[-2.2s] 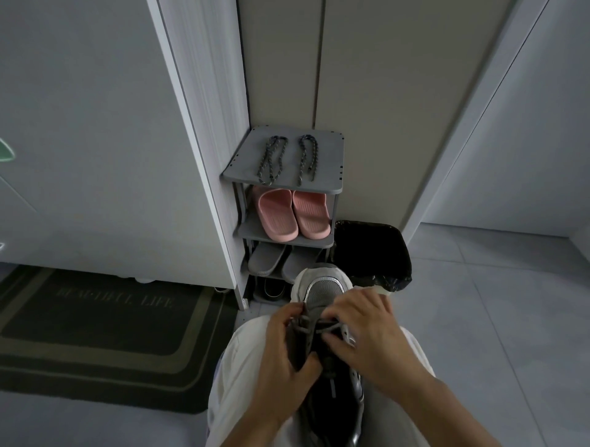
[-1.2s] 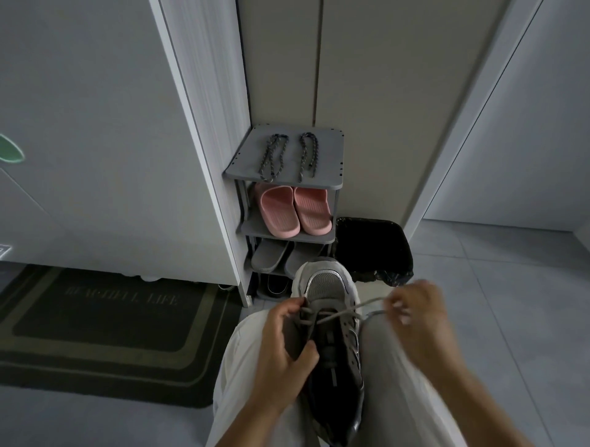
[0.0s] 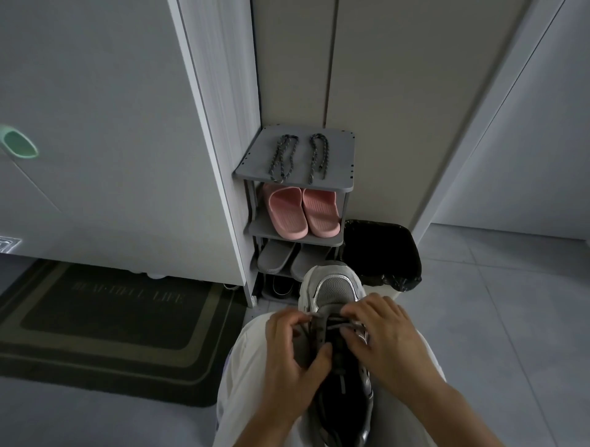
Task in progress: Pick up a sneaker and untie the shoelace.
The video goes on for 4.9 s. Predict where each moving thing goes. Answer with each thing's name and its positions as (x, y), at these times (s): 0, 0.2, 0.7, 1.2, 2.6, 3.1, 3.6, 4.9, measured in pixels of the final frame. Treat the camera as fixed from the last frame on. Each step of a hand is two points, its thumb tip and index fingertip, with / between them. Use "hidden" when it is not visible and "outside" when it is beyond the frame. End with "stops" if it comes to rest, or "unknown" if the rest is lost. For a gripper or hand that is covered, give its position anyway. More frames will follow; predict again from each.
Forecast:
light gray shoelace: (335, 323) (329, 323) (338, 321) (329, 319) (361, 324) (343, 323) (328, 321) (363, 330)
left hand: (332, 342)/(314, 315) (313, 326)/(318, 322) (324, 324)/(326, 329) (330, 349)/(317, 307) (327, 345)/(313, 303) (330, 346)/(312, 302) (326, 347)/(312, 304) (326, 348)/(304, 295)
right hand: (342, 331)/(343, 321) (331, 334)/(335, 337) (348, 322)/(356, 335) (329, 335)/(337, 328) (368, 328)/(378, 330) (342, 321)/(351, 331) (328, 344)/(336, 331) (386, 319)/(390, 303)

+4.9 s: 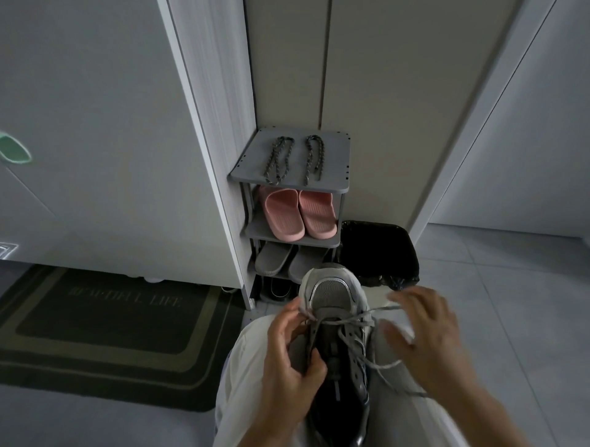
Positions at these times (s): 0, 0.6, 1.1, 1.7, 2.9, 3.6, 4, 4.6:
light gray shoelace: (360, 332) (351, 350) (321, 325) (324, 328) (373, 331) (367, 347) (371, 333) (366, 329)
left hand: (323, 350)/(299, 298) (323, 354)/(314, 310) (321, 350)/(312, 316) (317, 347)/(316, 320) (322, 347)/(317, 319) (325, 349)/(309, 319) (321, 350)/(307, 306) (321, 349)/(310, 309)
right hand: (382, 320)/(387, 304) (361, 363)/(377, 374) (323, 327)/(333, 339) (329, 342)/(341, 347) (427, 295)/(432, 304) (364, 312)/(370, 318) (419, 307)/(421, 300) (377, 294)/(380, 305)

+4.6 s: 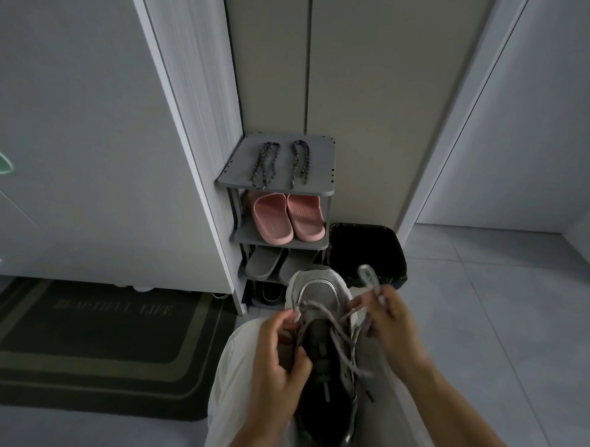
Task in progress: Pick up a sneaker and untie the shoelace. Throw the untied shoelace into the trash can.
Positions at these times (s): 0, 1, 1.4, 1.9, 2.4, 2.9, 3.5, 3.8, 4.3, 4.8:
gray and white sneaker: (323, 358) (323, 357) (322, 357) (322, 360) (320, 357) (326, 358) (327, 360) (339, 357) (354, 370) (340, 364)
light gray shoelace: (353, 327) (382, 309) (386, 310) (413, 319) (364, 339) (355, 328) (386, 236) (356, 265) stops
left hand: (308, 349)/(297, 310) (309, 351)/(296, 314) (310, 350)/(296, 316) (306, 348)/(298, 322) (305, 310)/(287, 282) (326, 316)/(299, 289) (318, 334)/(305, 330) (337, 327)/(325, 321) (358, 340)/(337, 332) (289, 335)/(288, 314)
right hand: (363, 293)/(365, 303) (401, 292)/(405, 297) (380, 289)/(384, 298) (406, 291)/(422, 313) (358, 336)/(351, 311) (363, 339)/(364, 339) (390, 214)/(396, 213) (390, 250)/(391, 243) (403, 265)/(402, 260) (395, 264)/(394, 260)

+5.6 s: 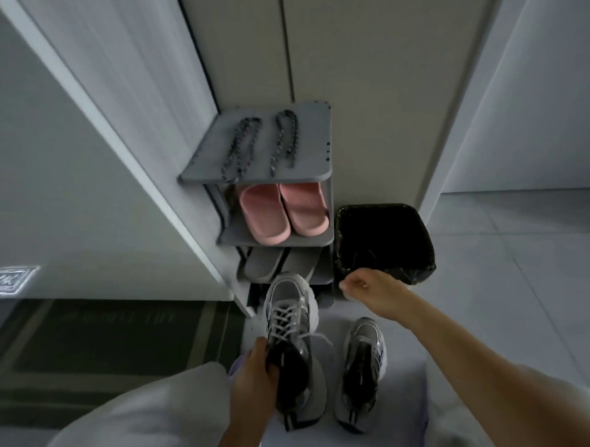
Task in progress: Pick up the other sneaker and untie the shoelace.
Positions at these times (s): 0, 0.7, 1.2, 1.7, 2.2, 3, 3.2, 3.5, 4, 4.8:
gray and white sneaker: (290, 348) (325, 370) (323, 374) (324, 391) (321, 413) (321, 404) (324, 403) (322, 406) (320, 403) (322, 411)
light gray shoelace: (287, 324) (306, 382) (323, 365) (324, 389) (317, 383) (317, 390) (319, 386) (318, 389) (317, 385) (319, 396)
left hand: (274, 353)/(274, 352) (177, 356)/(165, 350) (218, 362)/(226, 330) outside/(336, 435) (322, 409)/(321, 431) (273, 404)/(269, 407) (327, 426)/(306, 397) (236, 396)/(245, 399) (269, 389)/(266, 393) (172, 361)/(184, 363)
right hand: (337, 281)/(345, 288) (337, 304)/(333, 278) (336, 301)/(331, 290) (328, 318)/(323, 306) (324, 423)/(324, 398) (361, 369)/(375, 383) (327, 415)/(342, 389) (393, 362)/(405, 389) (380, 352)/(396, 374) (441, 359)/(444, 361)

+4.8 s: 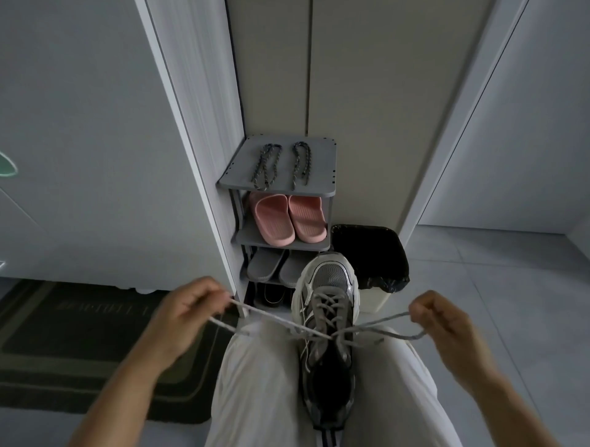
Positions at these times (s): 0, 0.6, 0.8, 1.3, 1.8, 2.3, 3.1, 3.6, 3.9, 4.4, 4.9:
gray and white sneaker: (327, 342) (326, 345) (326, 344) (323, 346) (329, 349) (326, 354) stops
light gray shoelace: (327, 327) (324, 318) (323, 327) (324, 313) (334, 333) (328, 334) (326, 332) (329, 331) (326, 335) stops
left hand: (234, 295)/(233, 305) (328, 348)/(317, 347) (291, 334)/(282, 338) (334, 364)/(322, 320) (320, 367)/(310, 351) (327, 372)/(311, 360) (321, 334)/(321, 332) (328, 342)/(320, 340) (325, 356)/(310, 344) (314, 351)/(304, 351) (279, 343)/(271, 349)
right hand: (406, 308)/(408, 315) (323, 336)/(329, 330) (338, 327)/(342, 333) (322, 334)/(338, 341) (414, 299)/(413, 313) (345, 326)/(351, 309) (332, 342)/(332, 341) (335, 337)/(342, 337) (343, 339)/(349, 343) (345, 332)/(359, 349) (369, 328)/(373, 348)

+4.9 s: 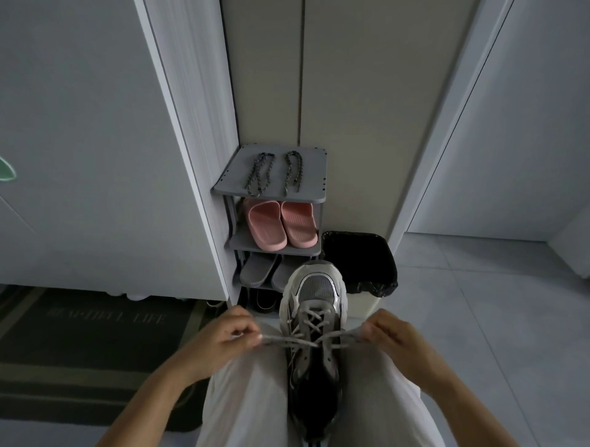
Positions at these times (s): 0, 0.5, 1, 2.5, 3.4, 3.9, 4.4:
light gray shoelace: (315, 334) (318, 330) (311, 331) (292, 331) (315, 328) (308, 316) (320, 323)
left hand: (269, 339)/(262, 346) (242, 321)/(237, 329) (301, 341)/(280, 353) (188, 321)/(193, 318) (294, 343)/(286, 335) (299, 346)/(297, 341) (293, 342)/(290, 347)
right hand: (355, 326)/(359, 344) (387, 316)/(397, 336) (322, 329)/(345, 346) (329, 357)/(337, 326) (376, 324)/(386, 331) (301, 341)/(306, 340) (375, 329)/(382, 341)

